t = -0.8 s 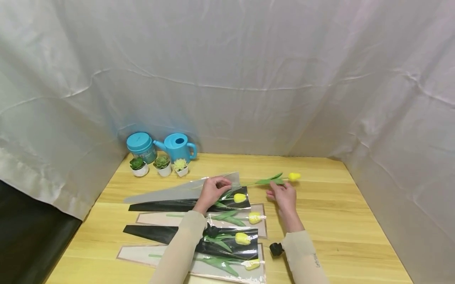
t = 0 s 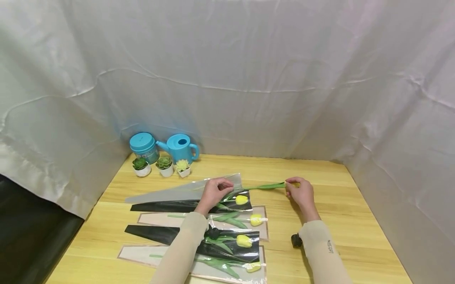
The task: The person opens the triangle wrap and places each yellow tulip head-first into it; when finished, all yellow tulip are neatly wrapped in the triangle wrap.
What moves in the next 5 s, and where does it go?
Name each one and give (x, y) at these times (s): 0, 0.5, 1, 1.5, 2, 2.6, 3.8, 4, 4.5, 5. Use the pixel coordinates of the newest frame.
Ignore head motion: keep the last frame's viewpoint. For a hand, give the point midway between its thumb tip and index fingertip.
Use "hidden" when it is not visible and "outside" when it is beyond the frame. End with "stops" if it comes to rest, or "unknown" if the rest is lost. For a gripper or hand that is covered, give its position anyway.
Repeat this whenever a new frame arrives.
yellow tulip with green stem: (259, 187) (258, 187) (258, 187) (253, 186) (244, 186) (236, 186) (228, 186) stops
grey translucent triangle wrap: (192, 191) (192, 191) (192, 191) (195, 189) (197, 189) (201, 189) (205, 188) stops
right hand: (288, 182) (287, 185) (287, 186) (282, 184) (273, 182) (265, 183) (256, 185) (258, 184) (256, 184) (265, 178)

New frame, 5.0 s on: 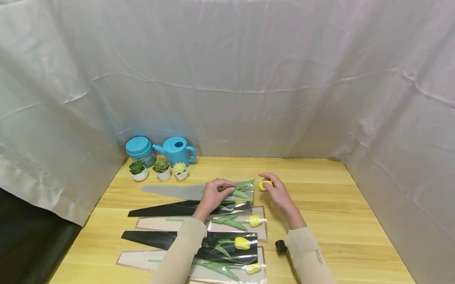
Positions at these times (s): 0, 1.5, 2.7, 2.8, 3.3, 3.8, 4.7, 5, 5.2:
yellow tulip with green stem: (227, 189) (213, 191) (209, 193) (210, 193) (209, 193) (208, 192) stops
left hand: (237, 188) (240, 188) (243, 189) (243, 189) (242, 190) (240, 189) (236, 187) (229, 174) (215, 163)
right hand: (262, 178) (256, 182) (253, 184) (252, 185) (253, 185) (254, 185) (254, 187) (264, 182) (279, 175)

